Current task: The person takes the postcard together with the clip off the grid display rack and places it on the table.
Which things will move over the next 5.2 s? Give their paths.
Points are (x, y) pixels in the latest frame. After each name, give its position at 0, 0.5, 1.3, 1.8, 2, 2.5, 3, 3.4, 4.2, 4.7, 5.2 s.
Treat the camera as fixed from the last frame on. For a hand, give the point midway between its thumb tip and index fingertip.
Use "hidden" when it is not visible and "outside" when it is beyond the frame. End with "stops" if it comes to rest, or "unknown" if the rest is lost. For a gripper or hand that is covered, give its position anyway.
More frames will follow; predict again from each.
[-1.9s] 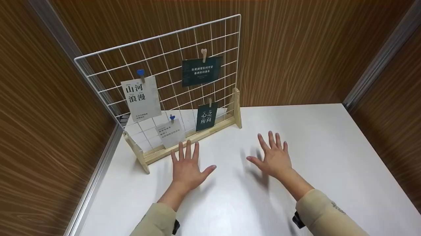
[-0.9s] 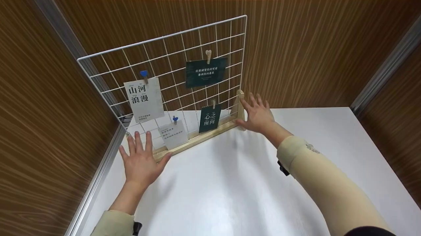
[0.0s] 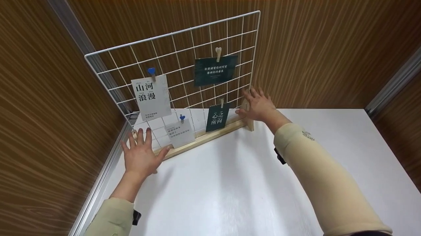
white wire grid display rack with wooden base: (186, 92) (186, 92) (187, 92) (188, 91) (188, 91) (189, 91) (190, 90) (190, 89) (192, 88) stops

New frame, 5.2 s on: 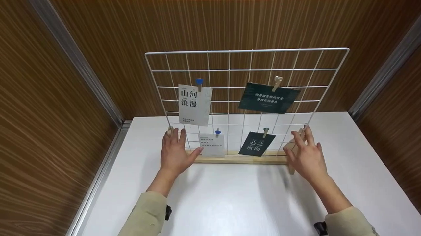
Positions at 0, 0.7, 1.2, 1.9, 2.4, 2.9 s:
left hand: (196, 137) (196, 137) (194, 137) (199, 129) (228, 112) (251, 86)

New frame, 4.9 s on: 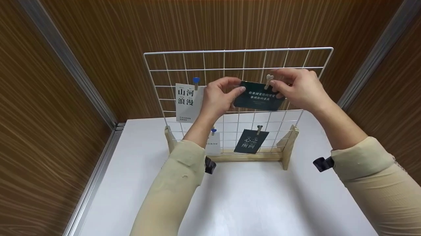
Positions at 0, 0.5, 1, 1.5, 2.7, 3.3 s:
large dark green postcard: (260, 96) (260, 96) (259, 96) (260, 96) (259, 95) (261, 88)
wooden clip with pale heart: (268, 81) (268, 81) (268, 81) (268, 82) (281, 82) (297, 87)
right hand: (273, 77) (271, 78) (271, 78) (271, 79) (286, 79) (303, 85)

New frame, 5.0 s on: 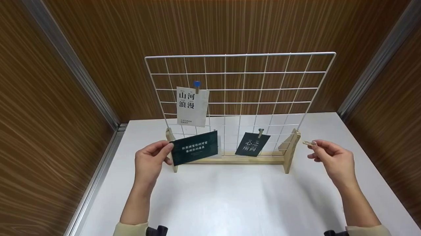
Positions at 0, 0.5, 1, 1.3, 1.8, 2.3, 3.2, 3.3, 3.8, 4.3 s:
large dark green postcard: (194, 147) (186, 162) (178, 175) (176, 179) (173, 184) (169, 186) (168, 188) stops
wooden clip with pale heart: (309, 144) (310, 158) (307, 170) (306, 173) (307, 177) (303, 180) (300, 180) stops
left hand: (175, 142) (168, 156) (162, 168) (160, 173) (157, 177) (154, 179) (152, 181) stops
right hand: (315, 143) (317, 157) (315, 168) (314, 172) (314, 176) (310, 178) (307, 179) stops

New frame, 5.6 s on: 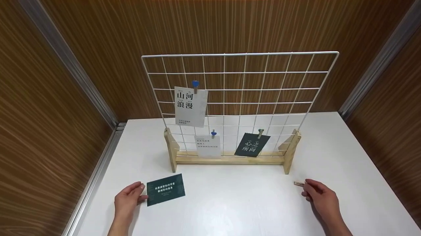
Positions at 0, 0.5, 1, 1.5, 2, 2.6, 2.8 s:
left hand: (145, 182) (143, 164) (147, 138) (162, 111) (177, 99) (182, 85) (185, 85)
right hand: (308, 182) (308, 182) (309, 181) (309, 172) (300, 156) (270, 119) (254, 106)

